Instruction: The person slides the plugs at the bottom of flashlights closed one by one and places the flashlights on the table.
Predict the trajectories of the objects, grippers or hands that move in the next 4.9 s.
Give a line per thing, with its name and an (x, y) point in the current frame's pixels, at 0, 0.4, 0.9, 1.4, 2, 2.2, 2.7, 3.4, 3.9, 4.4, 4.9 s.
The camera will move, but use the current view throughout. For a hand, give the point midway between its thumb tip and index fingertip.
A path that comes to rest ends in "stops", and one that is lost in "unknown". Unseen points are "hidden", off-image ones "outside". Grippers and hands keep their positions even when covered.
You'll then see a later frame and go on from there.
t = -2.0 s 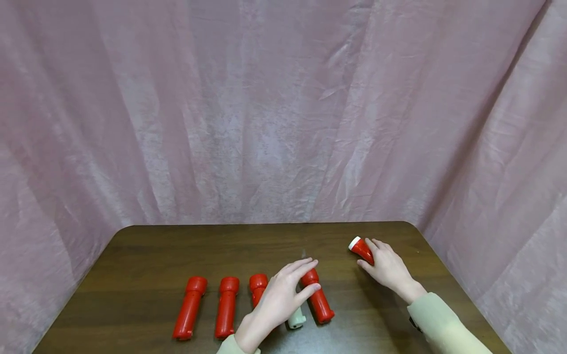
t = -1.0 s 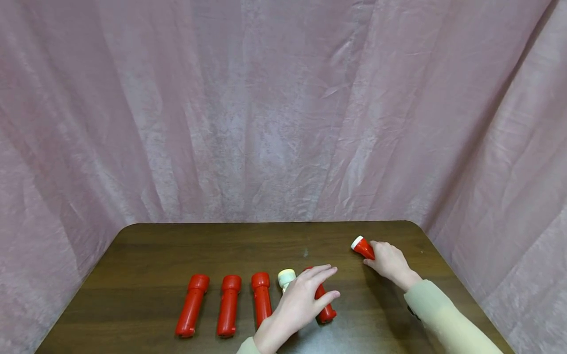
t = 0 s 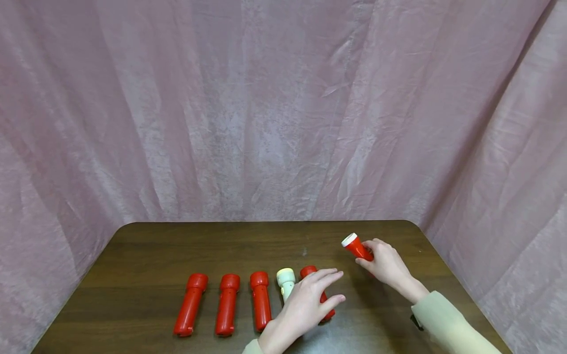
red flashlight with white rim: (361, 252) (358, 253) (357, 251) (363, 249) (365, 257) (364, 259) (356, 262) (348, 268) (347, 271) (343, 270) (341, 270)
left hand: (341, 284) (344, 278) (351, 275) (358, 279) (364, 284) (364, 286) (354, 289) (342, 296) (340, 297) (336, 296) (334, 295)
right hand: (357, 253) (352, 249) (351, 245) (357, 246) (362, 253) (360, 255) (354, 260) (345, 266) (341, 268) (339, 268) (337, 267)

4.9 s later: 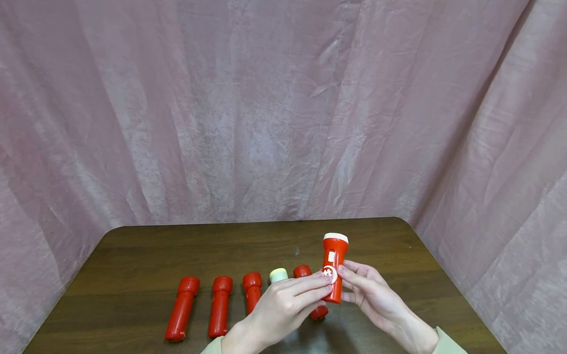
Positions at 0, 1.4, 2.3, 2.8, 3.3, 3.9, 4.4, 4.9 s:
left hand: (326, 294) (324, 289) (321, 292) (318, 292) stops

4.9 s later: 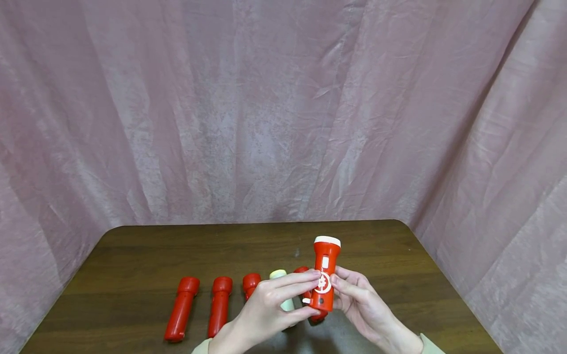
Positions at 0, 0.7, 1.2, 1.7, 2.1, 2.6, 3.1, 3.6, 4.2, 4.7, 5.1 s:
left hand: (317, 295) (319, 293) (320, 293) (318, 294) (317, 294) (319, 293) (319, 294) (317, 290) (311, 266) (318, 258) (324, 256)

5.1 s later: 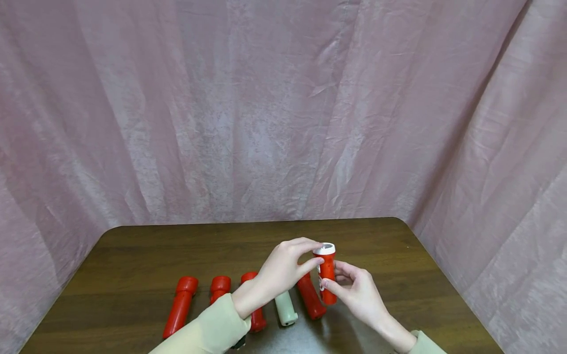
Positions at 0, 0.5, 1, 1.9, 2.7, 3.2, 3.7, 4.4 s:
red flashlight with white rim: (327, 274) (331, 274) (333, 276) (332, 286) stops
left hand: (321, 254) (323, 254) (323, 257) (322, 266) (319, 267) (319, 267) (320, 266) (312, 252)
right hand: (318, 273) (326, 271) (327, 276) (327, 287) (326, 287) (325, 286) (327, 281) (330, 272)

